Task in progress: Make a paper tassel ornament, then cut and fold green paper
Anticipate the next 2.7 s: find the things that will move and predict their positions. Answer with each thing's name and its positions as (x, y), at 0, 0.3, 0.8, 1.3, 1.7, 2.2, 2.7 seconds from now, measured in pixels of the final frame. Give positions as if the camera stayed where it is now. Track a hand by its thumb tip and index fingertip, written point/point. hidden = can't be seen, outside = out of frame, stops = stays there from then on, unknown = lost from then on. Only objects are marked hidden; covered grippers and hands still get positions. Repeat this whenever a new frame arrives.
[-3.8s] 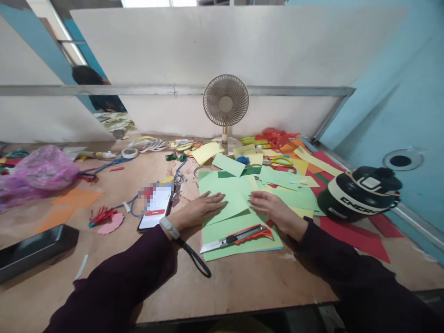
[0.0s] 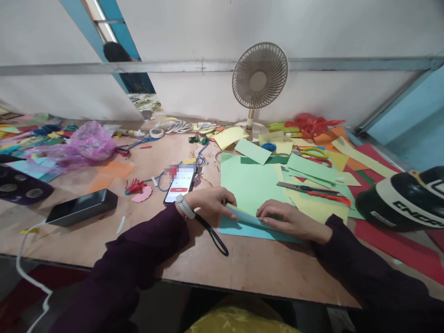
large light green paper sheet: (253, 190) (249, 197) (250, 202) (250, 202) (247, 198) (248, 198) (253, 197)
left hand: (237, 221)/(232, 215) (227, 228)/(224, 221) (231, 235)/(227, 219) (264, 242)/(248, 216) (274, 241)/(260, 231) (269, 237)/(258, 230) (257, 226)/(255, 228)
right hand: (262, 219)/(261, 224) (263, 234)/(258, 227) (278, 230)/(268, 214) (276, 212)/(272, 210) (277, 211)/(272, 210) (277, 211)/(272, 210) (274, 225)/(265, 223)

